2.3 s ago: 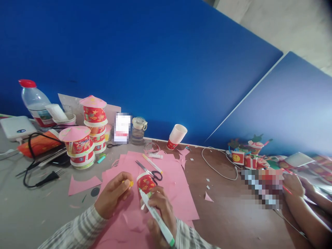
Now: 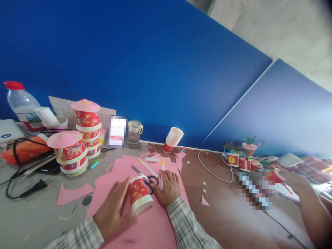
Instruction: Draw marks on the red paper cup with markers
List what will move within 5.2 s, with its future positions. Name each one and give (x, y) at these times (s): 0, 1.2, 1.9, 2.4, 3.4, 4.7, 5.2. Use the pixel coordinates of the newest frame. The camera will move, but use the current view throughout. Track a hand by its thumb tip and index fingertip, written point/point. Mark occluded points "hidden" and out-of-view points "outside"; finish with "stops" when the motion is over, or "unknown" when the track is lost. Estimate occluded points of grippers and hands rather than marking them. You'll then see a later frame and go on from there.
red patterned paper cup: (140, 194) (133, 197) (133, 198) (133, 196) (136, 191) (133, 192) (132, 193)
white marker with green end: (162, 178) hidden (155, 177) stops
white marker with yellow end: (148, 167) (145, 165) (157, 179) (162, 175) (157, 200) (168, 198) (159, 201)
right hand: (152, 184)/(158, 170) (149, 169)/(147, 165) (158, 174)/(152, 172) (160, 177)/(158, 171) (150, 202)/(149, 190) (168, 202)/(161, 188) (162, 201)/(153, 197)

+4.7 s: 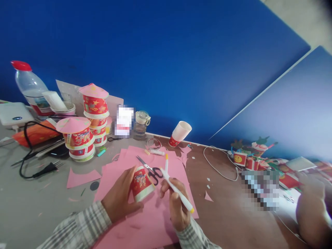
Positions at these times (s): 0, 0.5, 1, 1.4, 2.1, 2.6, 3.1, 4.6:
white marker with yellow end: (177, 192) (168, 194) (166, 193) (168, 194) (166, 190) (167, 189) (167, 189) (163, 191)
right hand: (175, 195)/(167, 181) (169, 194)/(159, 189) (164, 190)/(156, 187) (165, 191)/(157, 190) (164, 187)/(156, 187) (165, 185)/(157, 187) (166, 184)/(157, 189) (159, 189)/(154, 189)

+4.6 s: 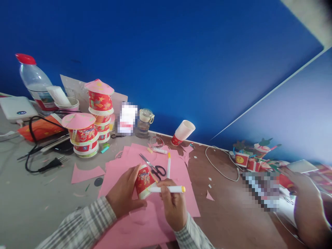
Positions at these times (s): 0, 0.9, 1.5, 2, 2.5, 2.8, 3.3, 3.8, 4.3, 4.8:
white marker with yellow end: (167, 189) (167, 189) (165, 189) (168, 189) (168, 188) (173, 185) (173, 179) (170, 183) (171, 186) (170, 188)
right hand: (163, 187)/(158, 187) (164, 185)/(158, 186) (162, 186)/(156, 186) (164, 186)/(158, 186) (165, 185)/(158, 187) (171, 182)/(163, 185) (175, 180)/(168, 170) (164, 182)/(161, 180) (163, 186)/(159, 183) (161, 188)/(157, 186)

